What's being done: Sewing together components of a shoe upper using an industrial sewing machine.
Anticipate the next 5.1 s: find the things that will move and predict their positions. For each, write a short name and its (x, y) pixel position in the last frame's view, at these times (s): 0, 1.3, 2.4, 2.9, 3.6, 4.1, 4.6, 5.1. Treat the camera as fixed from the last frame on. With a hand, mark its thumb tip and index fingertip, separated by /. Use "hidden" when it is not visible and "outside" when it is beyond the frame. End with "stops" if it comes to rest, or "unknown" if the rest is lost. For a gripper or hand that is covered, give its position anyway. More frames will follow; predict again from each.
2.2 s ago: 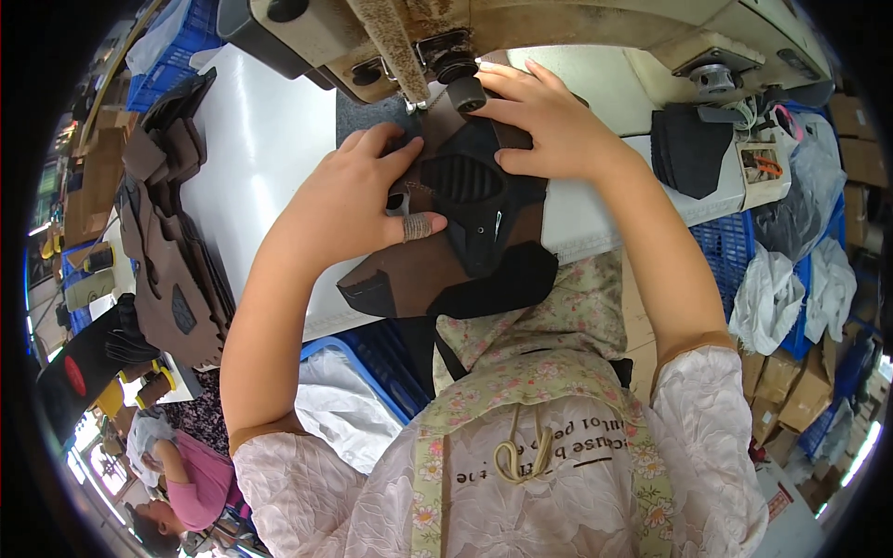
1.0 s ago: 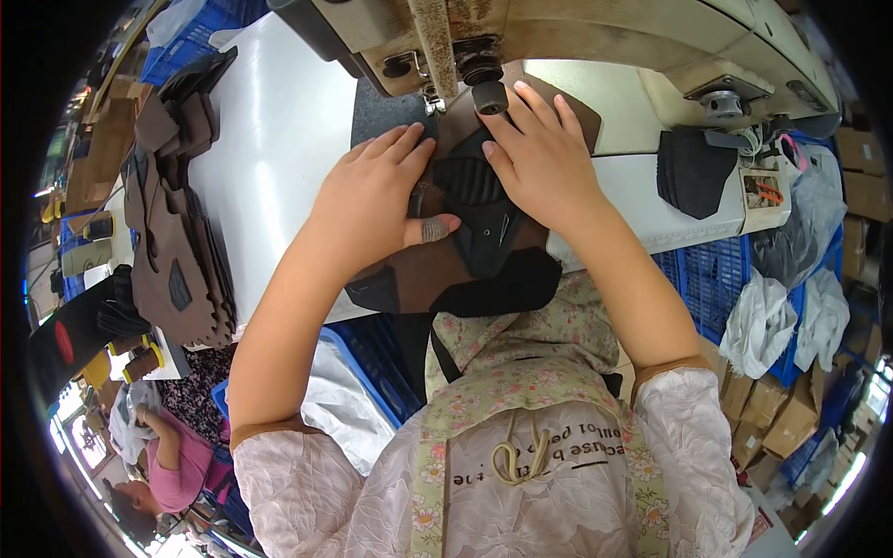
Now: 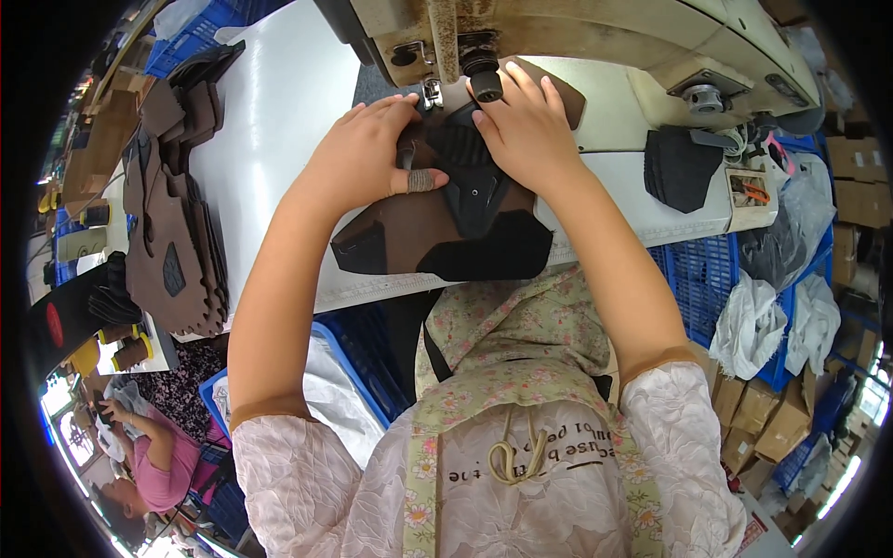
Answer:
brown and black shoe upper: (458, 170) (487, 155) (460, 134) (454, 138) (458, 142) (454, 140) stops
left hand: (431, 177)/(412, 95) (432, 124)/(411, 133) (412, 124)/(400, 96) (414, 127)/(403, 90) (413, 128)/(398, 97) (412, 124)/(398, 88) stops
right hand: (479, 115)/(476, 85) (490, 95)/(486, 84) (446, 201)/(437, 174) (453, 202)/(440, 177) (464, 202)/(439, 181) (459, 196)/(439, 176) (467, 194)/(446, 172) (467, 189)/(445, 167)

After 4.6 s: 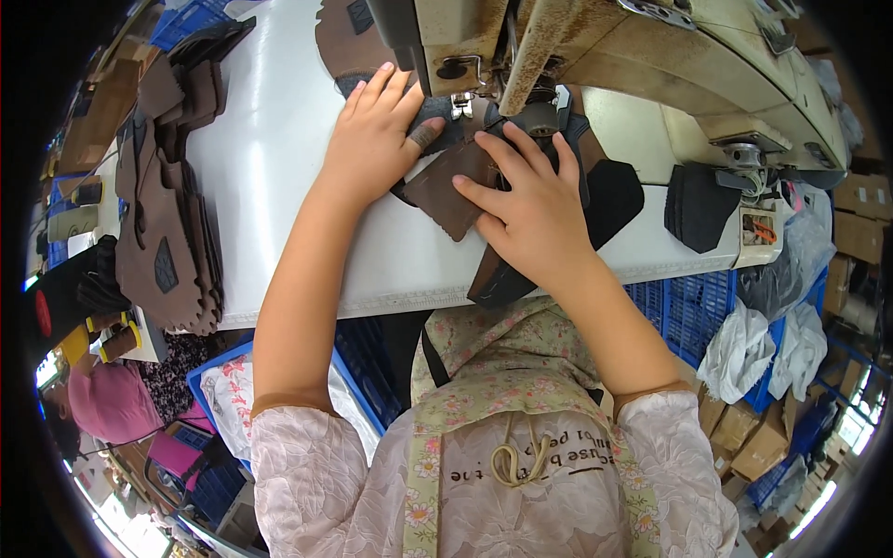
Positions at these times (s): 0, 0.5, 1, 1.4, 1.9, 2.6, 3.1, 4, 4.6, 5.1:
brown and black shoe upper: (472, 148) (473, 148) (471, 137) (470, 129) (470, 122) (463, 125) (460, 130) (455, 141) stops
left hand: (435, 126)/(423, 85) (434, 121)/(421, 80) (433, 107)/(419, 71) (435, 95)/(424, 65) (429, 98)/(428, 70) (422, 127)/(391, 95) (366, 175)/(414, 118) (392, 174)/(438, 128) (393, 166)/(438, 123) (393, 179)/(433, 139)
right hand: (486, 212)/(467, 186) (487, 206)/(466, 181) (483, 189)/(461, 162) (476, 179)/(454, 147) (471, 178)/(453, 149) (528, 151)/(491, 133) (511, 168)/(502, 139) (501, 171)/(482, 141) (506, 162)/(482, 135) (512, 169)/(486, 148)

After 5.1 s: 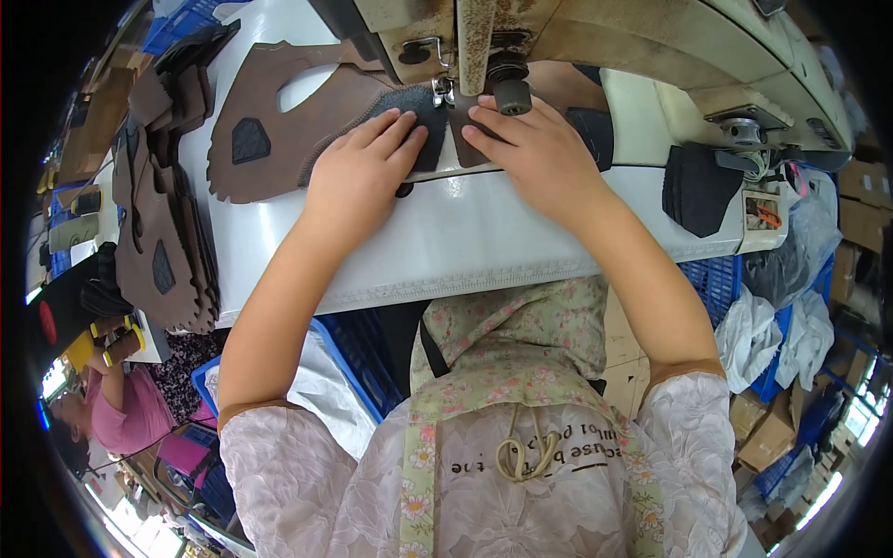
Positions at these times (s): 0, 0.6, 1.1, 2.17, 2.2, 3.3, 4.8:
brown and black shoe upper: (444, 126) (445, 122) (443, 115) (423, 98) (424, 98) (415, 87) (408, 88)
left hand: (382, 169)/(419, 127) (391, 169)/(427, 126) (396, 152)/(426, 110) (394, 151)/(423, 127) (392, 152)/(421, 128) (411, 139)/(430, 114) (406, 140)/(427, 113)
right hand: (502, 154)/(474, 133) (500, 152)/(476, 130) (494, 144)/(475, 125) (487, 133)/(472, 117) (486, 134)/(471, 118) (481, 122)/(466, 113) (463, 116)/(483, 110)

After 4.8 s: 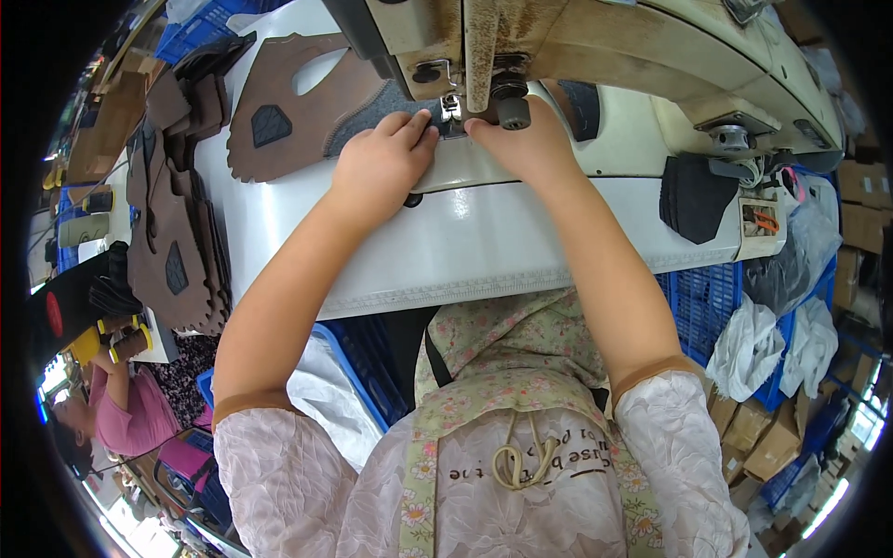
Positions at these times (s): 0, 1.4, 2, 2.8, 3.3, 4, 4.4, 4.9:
brown and black shoe upper: (416, 105) (431, 105) (425, 107) (425, 108) (424, 107) (302, 116) (298, 115) (296, 110)
left hand: (414, 155)/(434, 129) (424, 123)/(414, 109) (430, 125)/(427, 101) (432, 121)/(422, 95) (431, 120)/(420, 97) (432, 112)/(426, 95) (432, 107)/(429, 92) (432, 108)/(429, 88)
right hand: (468, 132)/(487, 126) (465, 126)/(483, 123) (464, 131)/(486, 122) (471, 129)/(484, 119) (469, 126)/(482, 119) (471, 118)/(490, 124) stops

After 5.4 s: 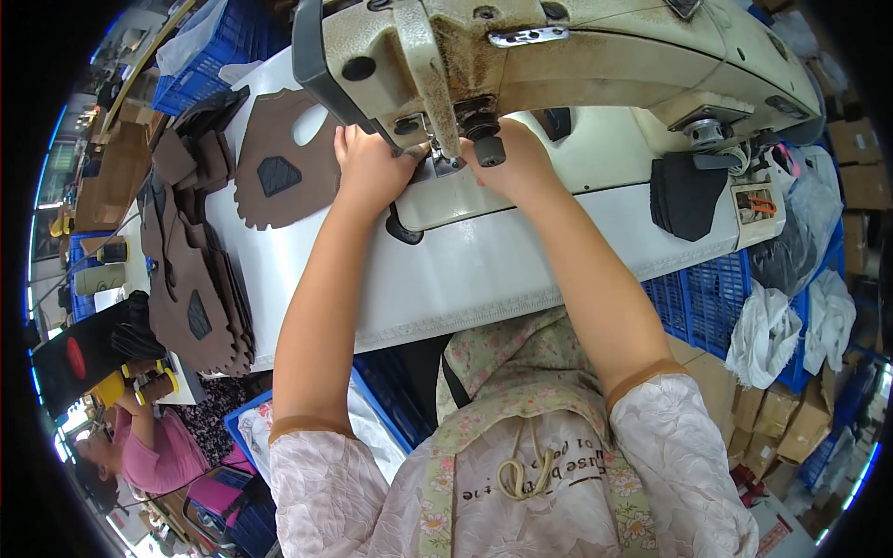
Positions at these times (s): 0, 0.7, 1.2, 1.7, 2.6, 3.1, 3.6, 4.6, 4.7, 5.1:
brown and black shoe upper: (296, 160) (296, 159) (293, 160) (292, 166) (290, 163) (276, 173) (282, 178) (343, 166) (345, 161) (304, 186)
orange thread snips: (760, 206) (760, 206) (760, 206) (760, 206) (760, 206) (757, 207) (786, 228) (426, 225) (409, 216) (480, 265)
gray sewing machine handwheel: (809, 126) (809, 126) (809, 126) (809, 126) (804, 97) (798, 104) stops
left hand: (422, 148)/(416, 128) (424, 147)/(419, 127) (421, 147)/(417, 126) (411, 153)/(404, 133) (413, 147)/(401, 123) (382, 144)/(374, 124) (401, 150)/(372, 159) (444, 178)/(424, 130) (450, 175)/(430, 132) (393, 168)/(362, 138)
right hand: (457, 142)/(478, 156) (462, 141)/(476, 154) (461, 142)/(474, 157) (508, 222)/(502, 221) (800, 111)/(794, 116) (749, 212)/(742, 198) (793, 207)/(785, 204) (423, 174)/(424, 128) (432, 191)/(419, 170) (469, 239)/(466, 191)

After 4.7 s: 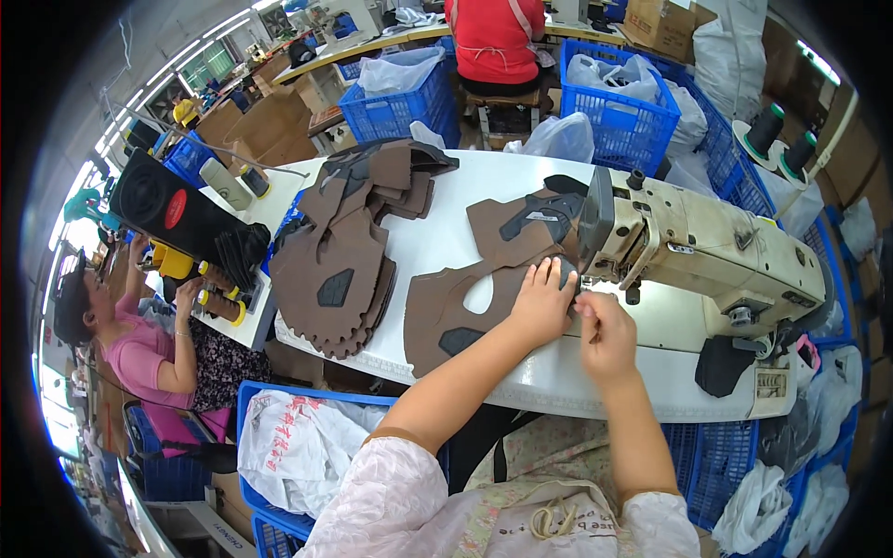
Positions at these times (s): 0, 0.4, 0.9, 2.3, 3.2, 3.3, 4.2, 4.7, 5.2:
brown and black shoe upper: (505, 262) (466, 262) (478, 262) (489, 245) (441, 257) (448, 265) (465, 267) (435, 264) (481, 348)
orange thread snips: (586, 310) (603, 355) (570, 325) (627, 387) (770, 383) stops
black fabric piece: hidden hidden hidden hidden hidden hidden (780, 329) (675, 342) (539, 345)
left hand: (572, 308)/(570, 273) (536, 285)/(524, 253) (527, 287)/(529, 280) (518, 267)/(520, 262) (444, 235)/(436, 241) (444, 243)/(435, 249) (454, 260)/(447, 270) (417, 306)/(406, 316) (537, 402)/(543, 390)
right hand: (586, 307)/(582, 291) (588, 346)/(598, 317) (560, 336)/(566, 309) (614, 393)/(625, 376) (794, 349)/(797, 341) (789, 317)/(797, 315) (789, 301)/(803, 314) (686, 391)/(681, 363) (552, 339)/(545, 345)

